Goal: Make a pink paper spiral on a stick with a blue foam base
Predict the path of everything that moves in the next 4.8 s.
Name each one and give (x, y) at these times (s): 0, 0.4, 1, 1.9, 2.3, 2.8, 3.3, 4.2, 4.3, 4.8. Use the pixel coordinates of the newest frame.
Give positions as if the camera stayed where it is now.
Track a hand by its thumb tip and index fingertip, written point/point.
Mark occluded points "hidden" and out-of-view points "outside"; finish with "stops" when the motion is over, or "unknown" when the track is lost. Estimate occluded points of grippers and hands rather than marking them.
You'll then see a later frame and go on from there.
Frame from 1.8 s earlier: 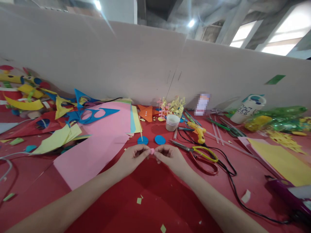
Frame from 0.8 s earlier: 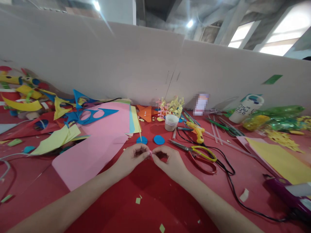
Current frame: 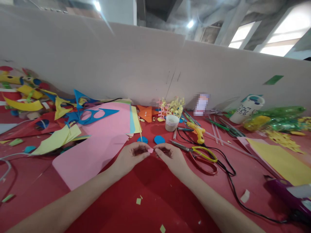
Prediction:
right hand: (156, 150)/(154, 150) (153, 152)/(155, 155) (154, 152)/(154, 152) (155, 154)/(153, 154) stops

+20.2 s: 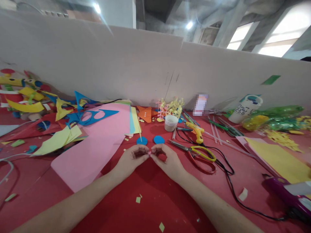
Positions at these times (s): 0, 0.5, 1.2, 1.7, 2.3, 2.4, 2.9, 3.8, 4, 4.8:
small pink paper star: (150, 153) (151, 155) (152, 157) (154, 162) (155, 166) stops
blue foam disc with stick: (142, 141) (142, 141) (144, 145) (148, 148) (147, 152) (147, 151) (146, 152) (146, 152) (145, 151) (147, 155)
yellow hot glue gun: (196, 131) (196, 131) (196, 131) (196, 131) (196, 131) (196, 131) (196, 131) (184, 132) (174, 147) (176, 144)
left hand: (149, 156)/(150, 152) (139, 139)/(137, 139) (144, 132)/(144, 131) (147, 135)/(148, 135) (145, 137)/(147, 138) (146, 138)/(147, 139) (147, 139)/(148, 139) (148, 145)/(148, 145) (152, 153)/(152, 150) (152, 145)/(154, 142)
right hand: (152, 156)/(152, 152) (154, 157)/(152, 154) (157, 160)/(153, 158) (157, 164)/(154, 160) (166, 154)/(164, 153) (171, 147)/(169, 147) (203, 136)/(205, 139) (184, 146)/(185, 142) (179, 157)/(184, 156) (179, 155)/(176, 151)

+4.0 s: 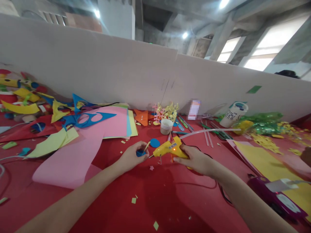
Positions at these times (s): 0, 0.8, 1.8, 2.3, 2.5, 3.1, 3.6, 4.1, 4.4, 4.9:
blue foam disc with stick: (141, 153) (144, 157) (141, 160) (140, 160) (140, 160) (140, 160) (140, 160) (141, 156) stops
yellow hot glue gun: (170, 149) (171, 146) (162, 147) (162, 147) (162, 147) (162, 147) (162, 146) (175, 152) (171, 161) (168, 159)
left hand: (148, 155)/(148, 152) (148, 147)/(150, 145) (143, 143)/(144, 143) (143, 143)/(144, 142) (143, 143)/(144, 143) (143, 143)/(144, 142) (144, 143)/(144, 142) (143, 142)/(144, 142) (143, 144)/(144, 142) (145, 166)/(145, 164)
right hand: (174, 159)/(179, 158) (173, 156)/(172, 153) (163, 154)/(162, 153) (163, 155)/(161, 153) (163, 154)/(162, 153) (163, 154)/(162, 153) (164, 154)/(161, 153) (175, 161)/(169, 155) (172, 168)/(168, 164) (170, 167)/(169, 168)

